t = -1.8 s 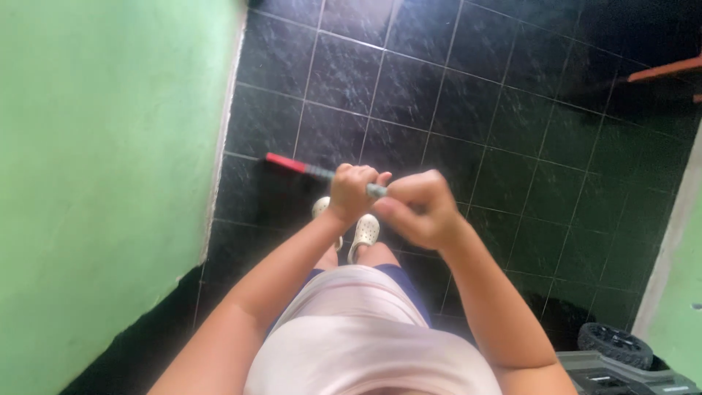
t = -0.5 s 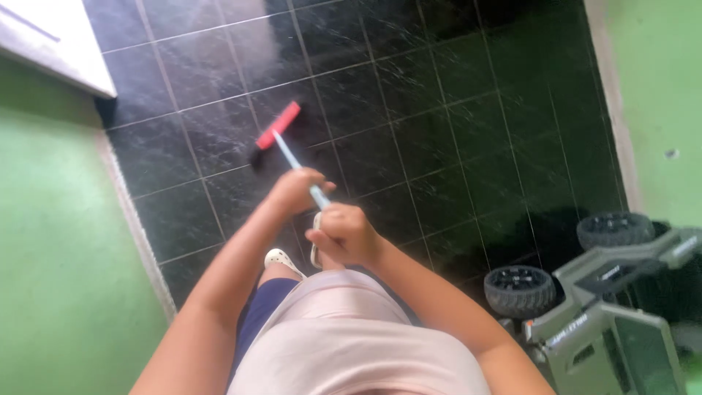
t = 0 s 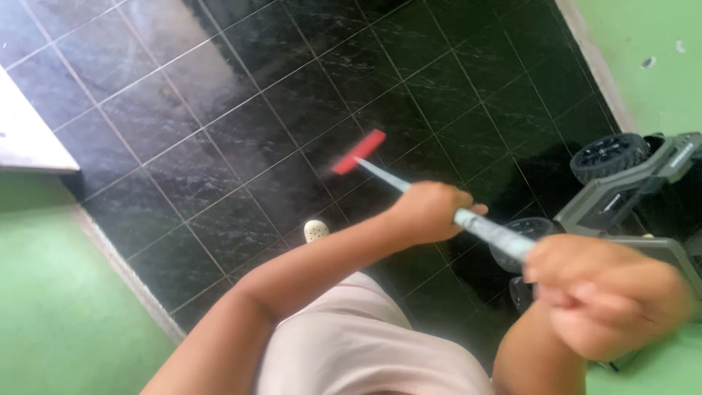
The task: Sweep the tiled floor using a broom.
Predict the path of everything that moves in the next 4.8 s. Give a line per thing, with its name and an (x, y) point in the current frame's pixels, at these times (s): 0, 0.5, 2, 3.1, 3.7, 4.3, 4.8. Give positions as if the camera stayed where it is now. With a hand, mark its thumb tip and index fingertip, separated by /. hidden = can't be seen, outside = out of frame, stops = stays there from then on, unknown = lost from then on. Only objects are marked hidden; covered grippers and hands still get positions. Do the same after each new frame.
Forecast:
broom with red head and grey handle: (395, 182) (317, 151) outside outside outside outside outside
left hand: (465, 219)/(461, 217) (348, 201)/(358, 192) (333, 21)/(334, 19) outside outside outside outside
right hand: (569, 280)/(555, 281) (364, 219)/(371, 228) outside outside outside outside outside

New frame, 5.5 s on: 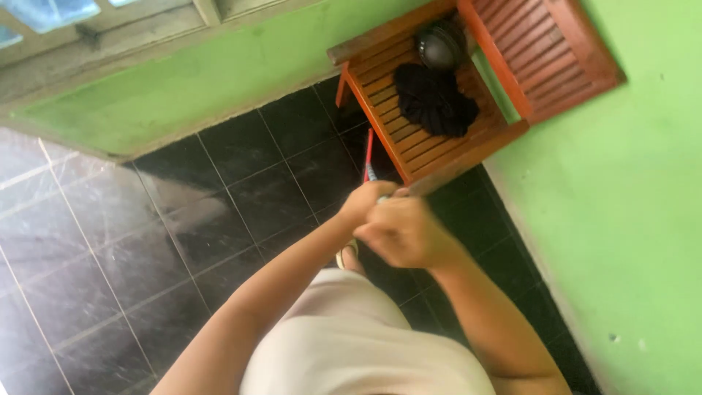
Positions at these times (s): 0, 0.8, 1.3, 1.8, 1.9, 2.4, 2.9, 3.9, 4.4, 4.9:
broom with red head and grey handle: (372, 176) (349, 91) (268, 149) (269, 35) (265, 28) (118, 125) (44, 159) (96, 213) (160, 208) (41, 243)
left hand: (401, 205)/(396, 202) (404, 86)/(389, 105) (322, 154)/(312, 166) (349, 48)/(342, 63) (333, 61)/(328, 67) (205, 120)/(200, 134) (93, 88)/(95, 105) (102, 143)/(133, 154) (143, 155)/(166, 160) (58, 159)/(90, 171)
right hand: (365, 228)/(390, 236) (467, 8)/(468, 47) (342, 138)/(341, 150) outside outside/(301, 7) (159, 91)/(173, 102) outside (33, 51)/(6, 28) (121, 123)/(109, 99) outside

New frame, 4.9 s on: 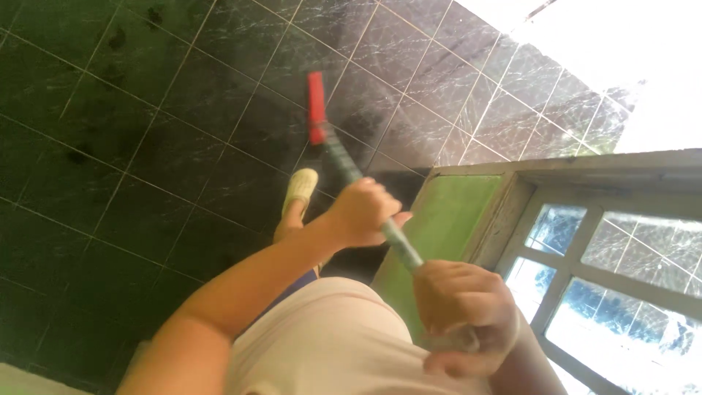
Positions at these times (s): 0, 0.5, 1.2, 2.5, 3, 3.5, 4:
broom with red head and grey handle: (347, 167) (263, 101) outside (444, 78) (477, 60) outside outside
left hand: (404, 219)/(380, 222) (320, 145)/(311, 147) (317, 74)/(297, 78) (466, 146)/(447, 149) (479, 107)/(462, 111) (335, 35)/(318, 45) (362, 3)/(349, 9)
right hand: (416, 343)/(438, 323) (307, 151)/(325, 156) (307, 46)/(339, 57) (556, 160)/(574, 168) (475, 106)/(498, 112) outside outside

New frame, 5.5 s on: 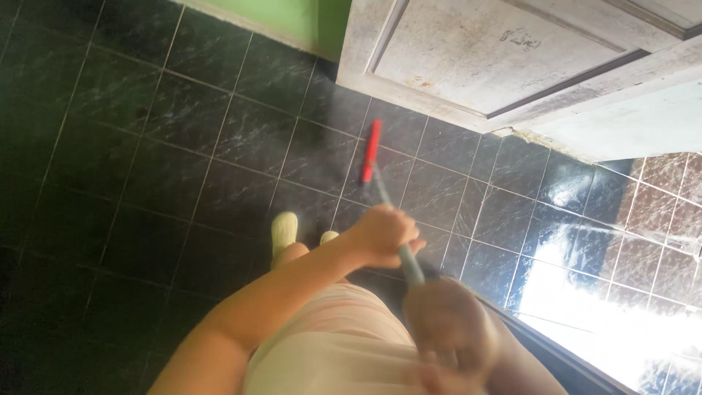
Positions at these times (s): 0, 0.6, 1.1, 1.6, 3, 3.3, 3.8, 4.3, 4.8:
broom with red head and grey handle: (384, 194) (207, 67) (372, 90) (312, 93) (561, 245) (596, 217) (531, 137) (684, 209) (597, 374)
left hand: (418, 246)/(401, 244) (249, 123)/(237, 121) (385, 155)/(376, 153) (354, 155)/(339, 156) (537, 285)/(525, 280) (561, 278)/(545, 266) (511, 184)/(500, 181) (622, 249)/(613, 239) (532, 384)/(525, 380)
right hand: (403, 325)/(429, 325) (218, 126)/(235, 133) (362, 117)/(374, 136) (370, 141)/(382, 165) (563, 294)/(579, 320) (613, 322)/(639, 341) (578, 180)/(581, 196) (680, 213)/(691, 240) outside

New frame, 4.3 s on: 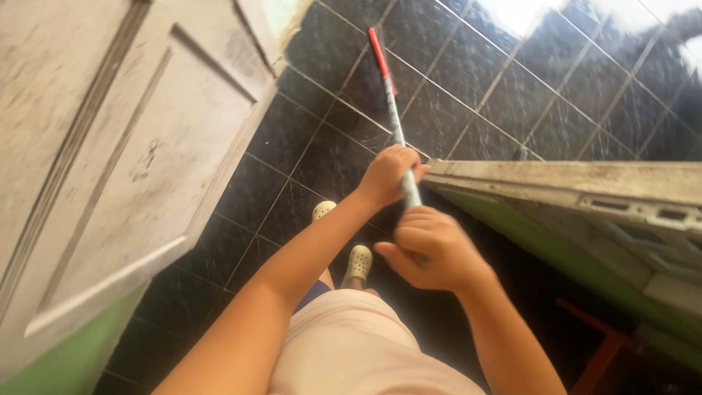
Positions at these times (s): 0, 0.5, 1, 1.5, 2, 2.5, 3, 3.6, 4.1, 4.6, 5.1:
broom with red head and grey handle: (396, 126) (523, 388) (452, 279) outside (432, 215) (309, 230) (388, 52) (386, 59) outside outside outside
left hand: (427, 170)/(413, 171) (516, 377)/(512, 371) (439, 306)/(431, 293) outside (431, 249)/(421, 241) (365, 222)/(359, 214) (412, 99)/(400, 101) (444, 71)/(428, 88) outside outside outside
right hand: (383, 248)/(418, 256) outside outside outside (463, 334)/(470, 346) (401, 203)/(403, 224) (388, 125)/(416, 139) (505, 4)/(512, 27) outside outside outside

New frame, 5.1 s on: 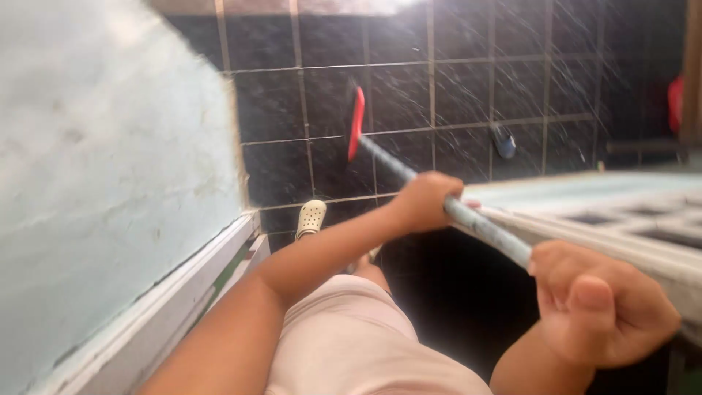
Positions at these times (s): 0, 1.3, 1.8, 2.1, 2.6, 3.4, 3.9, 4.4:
broom with red head and grey handle: (397, 168) (462, 256) (479, 163) (645, 200) (526, 80) (594, 29) outside outside
small blue sandal: (503, 142) (503, 142) (503, 142) (503, 142) (503, 142) (503, 142) outside outside
left hand: (471, 210)/(445, 206) (439, 278)/(420, 273) (460, 210)/(445, 200) (543, 208)/(548, 201) (499, 145)/(491, 139) (538, 99)/(531, 98) (632, 104)/(619, 99) (687, 109)/(685, 98)
right hand: (567, 280)/(542, 286) (463, 319)/(463, 338) (544, 284)/(526, 282) (668, 187)/(630, 186) (608, 170)/(582, 180) (660, 72)/(642, 82) outside outside

